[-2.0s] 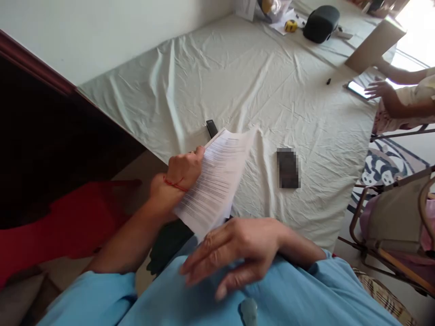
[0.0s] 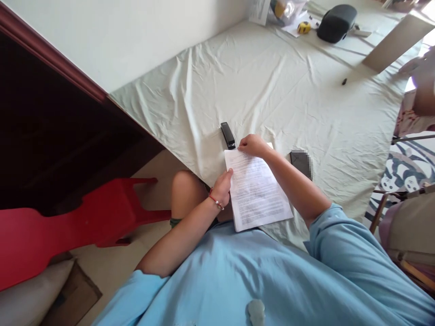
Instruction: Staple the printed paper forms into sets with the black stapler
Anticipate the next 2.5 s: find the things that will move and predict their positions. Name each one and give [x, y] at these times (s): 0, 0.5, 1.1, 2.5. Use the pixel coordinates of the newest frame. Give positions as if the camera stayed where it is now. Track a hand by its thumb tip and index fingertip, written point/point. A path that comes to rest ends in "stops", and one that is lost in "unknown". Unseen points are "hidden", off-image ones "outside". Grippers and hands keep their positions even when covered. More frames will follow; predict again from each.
stack of printed paper forms: [258, 188] [258, 180] [258, 174] [251, 196]
left hand: [233, 168]/[238, 170] [234, 163]/[238, 161] [237, 159]/[239, 157] [231, 174]/[232, 177]
right hand: [240, 148]/[239, 150] [239, 143]/[238, 145] [238, 142]/[227, 142] [221, 138]/[226, 133]

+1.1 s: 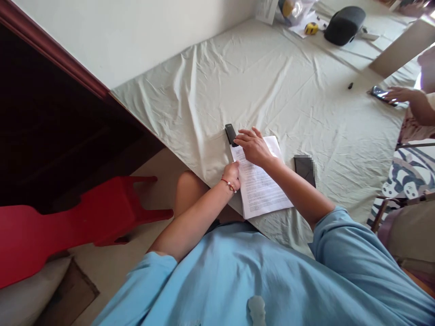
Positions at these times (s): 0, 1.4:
stack of printed paper forms: [262, 178] [255, 201]
black stapler: [231, 135] [230, 145]
left hand: [241, 162]/[244, 160] [235, 177]/[236, 181]
right hand: [243, 145]/[232, 144] [225, 140]/[230, 135]

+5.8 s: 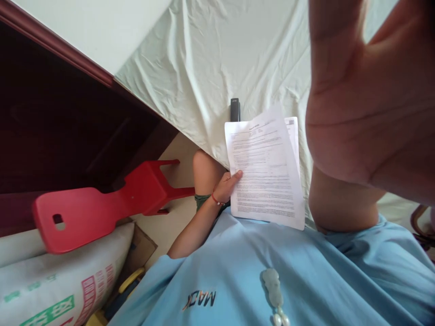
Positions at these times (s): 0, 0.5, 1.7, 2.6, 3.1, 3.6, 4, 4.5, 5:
stack of printed paper forms: [264, 170] [260, 164] [260, 155] [259, 155] [269, 153] [259, 159] [258, 158] stops
left hand: [243, 171]/[249, 173] [239, 167]/[244, 170] [234, 160]/[238, 164] [233, 159]/[237, 161] unknown

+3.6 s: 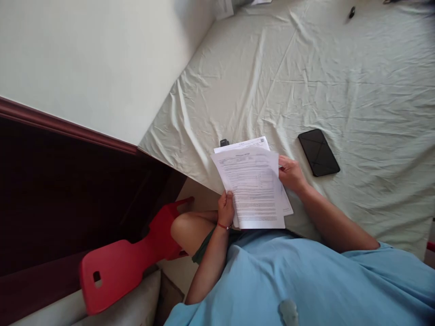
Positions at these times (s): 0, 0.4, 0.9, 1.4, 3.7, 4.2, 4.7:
right hand: [271, 165]/[269, 169] [276, 165]/[275, 166] [276, 165]/[275, 165] [276, 164]/[273, 166] [283, 224]/[260, 221] [262, 181]/[258, 183] [276, 165]/[272, 160]

